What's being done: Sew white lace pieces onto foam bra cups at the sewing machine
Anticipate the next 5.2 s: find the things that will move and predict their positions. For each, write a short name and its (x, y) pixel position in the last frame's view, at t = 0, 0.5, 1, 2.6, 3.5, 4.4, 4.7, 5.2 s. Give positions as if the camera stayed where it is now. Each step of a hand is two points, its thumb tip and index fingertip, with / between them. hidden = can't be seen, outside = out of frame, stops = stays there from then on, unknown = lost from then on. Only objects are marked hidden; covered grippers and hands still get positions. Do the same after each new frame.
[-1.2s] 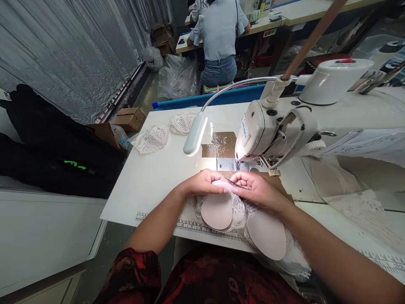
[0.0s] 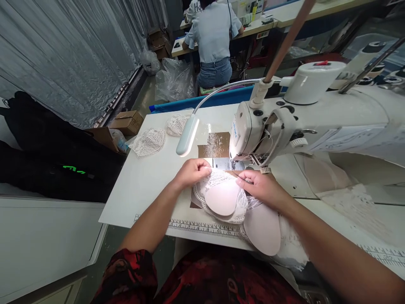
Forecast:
foam bra cup with white lace: (221, 197) (226, 198) (221, 182) (210, 171) (142, 146) (226, 210) (334, 292) (170, 208)
foam bra cup with white lace: (262, 229) (262, 229) (262, 229) hidden hidden (291, 276) outside (229, 287)
black metal thread snips: (244, 179) (245, 184) (244, 183) hidden hidden outside outside hidden
left hand: (212, 171)/(211, 171) (233, 194)/(232, 180) (225, 182)/(233, 170) (214, 174)/(218, 168) (163, 151)/(156, 138) unknown
right hand: (236, 180)/(240, 187) (244, 184)/(238, 183) (246, 184)/(239, 183) unknown

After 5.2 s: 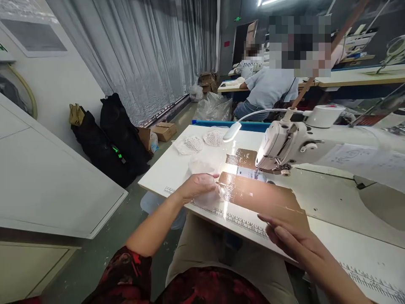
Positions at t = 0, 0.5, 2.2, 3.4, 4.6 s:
foam bra cup with white lace: (206, 176) (222, 177) (192, 179) (194, 174) (194, 174)
foam bra cup with white lace: (241, 234) (214, 204) hidden (249, 217) (242, 210)
left hand: (218, 185)/(217, 188) (225, 205)/(231, 193) (203, 187)/(202, 170) (244, 217)/(245, 220) (232, 212)/(235, 190)
right hand: (273, 226)/(257, 218) (227, 194)/(223, 201) unknown

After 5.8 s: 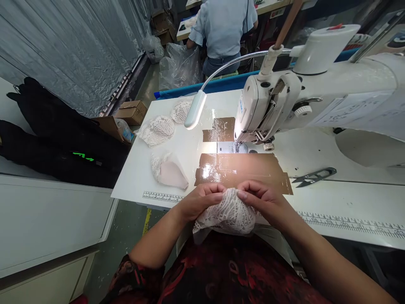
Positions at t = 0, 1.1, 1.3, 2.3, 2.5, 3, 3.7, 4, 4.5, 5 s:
foam bra cup with white lace: (227, 214) (235, 191) (234, 190) (240, 210) (225, 193) (219, 158) (219, 158) (219, 154) (217, 151) (206, 153)
left hand: (224, 199)/(229, 200) (218, 200)/(229, 197) (215, 201)/(224, 196) (243, 198)/(235, 199) (218, 173)/(211, 179) (241, 164)/(241, 170) (235, 158)/(239, 154) (233, 155)/(239, 152) (230, 154)/(236, 147) (225, 161)/(221, 145)
right hand: (238, 193)/(240, 199) (256, 175)/(258, 178) (258, 174)/(261, 177) (239, 193)/(242, 198) (250, 184)/(247, 182) (250, 160)/(241, 164) (249, 163)/(238, 160) (249, 161)/(236, 159) (247, 163)/(235, 160) (244, 161)/(235, 155)

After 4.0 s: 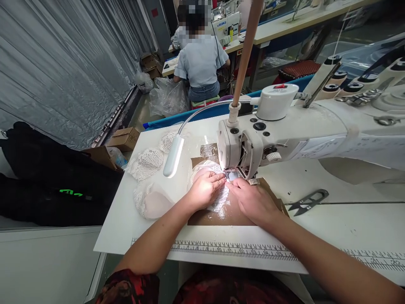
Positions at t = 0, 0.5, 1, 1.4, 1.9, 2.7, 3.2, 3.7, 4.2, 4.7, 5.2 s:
foam bra cup with white lace: (154, 202) (154, 202) (154, 202) (137, 212) (225, 259) (224, 241) (223, 271) (217, 250) (224, 254) (217, 269) (224, 265)
foam bra cup with white lace: (209, 185) (208, 180) (198, 183) (152, 196) stops
left hand: (223, 185)/(229, 181) (221, 184)/(226, 174) (216, 193)/(210, 175) (148, 221)/(150, 216) (195, 229)/(197, 223) (188, 238)/(193, 230) (207, 279)/(208, 223) (196, 245)/(203, 238) (223, 280)/(231, 246) (213, 282)/(209, 238) (221, 259)/(222, 248)
right hand: (240, 190)/(228, 187) (239, 192)/(227, 188) (235, 191)/(226, 184) (234, 192)/(226, 186) (217, 243)/(205, 219) (241, 247)/(246, 246) (224, 272)/(226, 252) (236, 232)/(231, 236) (231, 235)/(234, 236) (222, 262)/(224, 257) (223, 246)/(230, 254)

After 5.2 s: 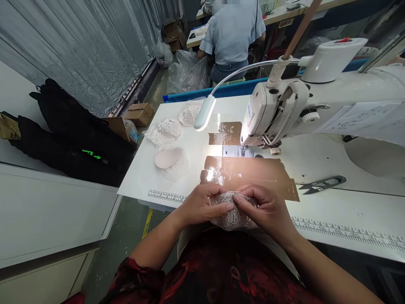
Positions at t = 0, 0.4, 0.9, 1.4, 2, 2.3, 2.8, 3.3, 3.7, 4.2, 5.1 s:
foam bra cup with white lace: (233, 212) (238, 211) (238, 203) (223, 161) (226, 163) (226, 157) (225, 155) (225, 162) (237, 189) (235, 180) (227, 168)
left hand: (233, 205)/(232, 201) (236, 200)/(233, 200) (225, 177)/(221, 182) (246, 165)/(241, 172) (243, 166)/(245, 164) (240, 160)/(244, 156) (239, 157)/(243, 151) (228, 172)/(239, 171) (239, 176)/(244, 171) (240, 170)/(243, 157) (237, 168)/(234, 172)
right hand: (235, 197)/(239, 205) (237, 193)/(238, 197) (251, 184)/(247, 185) (259, 168)/(253, 169) (255, 171)/(245, 168) (256, 166)/(244, 162) (256, 166)/(244, 162) (257, 167)/(245, 162) (257, 169)/(245, 166) (256, 167)/(246, 164) (262, 168)/(250, 168)

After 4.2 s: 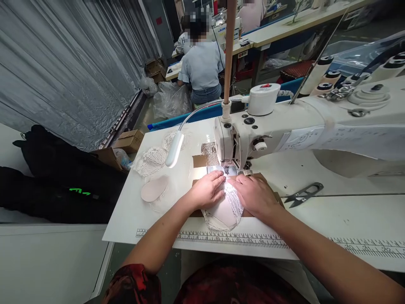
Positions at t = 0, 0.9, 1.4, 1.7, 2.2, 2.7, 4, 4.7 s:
foam bra cup with white lace: (223, 203) (212, 192) (212, 192) (211, 191) (212, 191) (212, 191) (208, 176) (207, 176)
left hand: (225, 193)/(226, 178) (221, 191)/(220, 195) (220, 196)/(226, 195) (221, 199)/(231, 197) (220, 199)/(231, 196) (219, 197)/(229, 188) (217, 183)/(226, 178) (217, 180)/(218, 175)
right hand: (240, 187)/(231, 183) (245, 188)/(235, 188) (242, 198)/(235, 200) (242, 198)/(237, 202) (244, 196)/(235, 198) (242, 197)/(236, 201) (238, 185)/(228, 180) (239, 185)/(228, 181)

